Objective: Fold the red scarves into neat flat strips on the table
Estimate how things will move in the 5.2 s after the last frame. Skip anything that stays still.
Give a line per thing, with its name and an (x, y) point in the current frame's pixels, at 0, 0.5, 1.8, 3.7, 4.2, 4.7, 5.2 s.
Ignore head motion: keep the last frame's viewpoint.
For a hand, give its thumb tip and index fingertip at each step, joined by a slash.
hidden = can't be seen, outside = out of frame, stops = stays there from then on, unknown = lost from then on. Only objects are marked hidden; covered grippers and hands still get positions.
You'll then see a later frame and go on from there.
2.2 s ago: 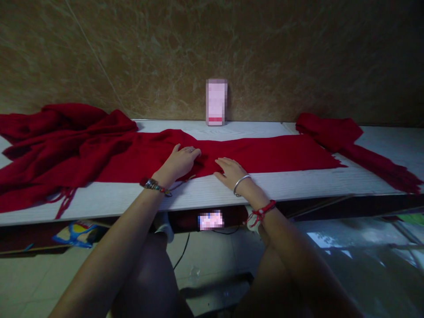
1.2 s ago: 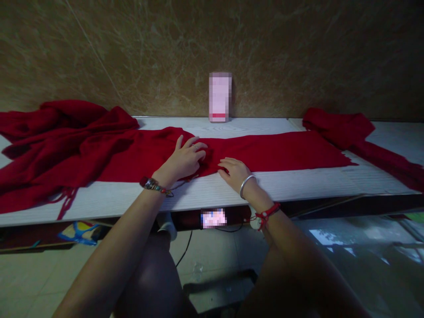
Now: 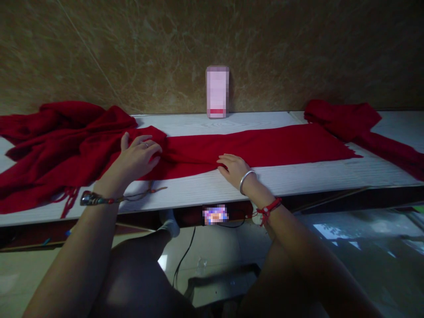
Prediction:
left hand: (157, 154)/(161, 155) (158, 156)/(159, 156) (172, 168)/(177, 159) (174, 166)/(178, 166) (175, 174)/(181, 172) (192, 167)/(191, 155) (201, 158)/(206, 153)

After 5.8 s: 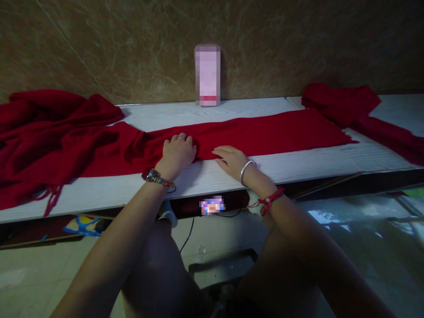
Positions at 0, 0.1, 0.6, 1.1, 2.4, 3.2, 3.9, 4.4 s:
right hand: (215, 158)/(207, 154) (215, 159)/(207, 153) (216, 158)/(208, 154) (216, 159)/(208, 154) (216, 158)/(208, 153) (225, 152)/(219, 143) stops

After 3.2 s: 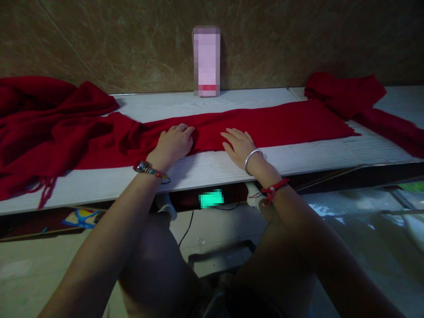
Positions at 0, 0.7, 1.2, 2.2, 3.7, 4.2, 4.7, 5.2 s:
left hand: (190, 138)/(194, 129) (193, 137)/(196, 130) (190, 135)/(188, 132) (197, 139)/(197, 134) (189, 136)/(186, 133) (191, 136)/(188, 133) (198, 137)/(199, 129) (198, 141)/(192, 129)
right hand: (224, 144)/(218, 135) (224, 144)/(219, 136) (225, 145)/(220, 136) (224, 144)/(220, 136) (226, 145)/(221, 136) (225, 144)/(221, 135) (223, 132)/(220, 112) (228, 141)/(222, 131)

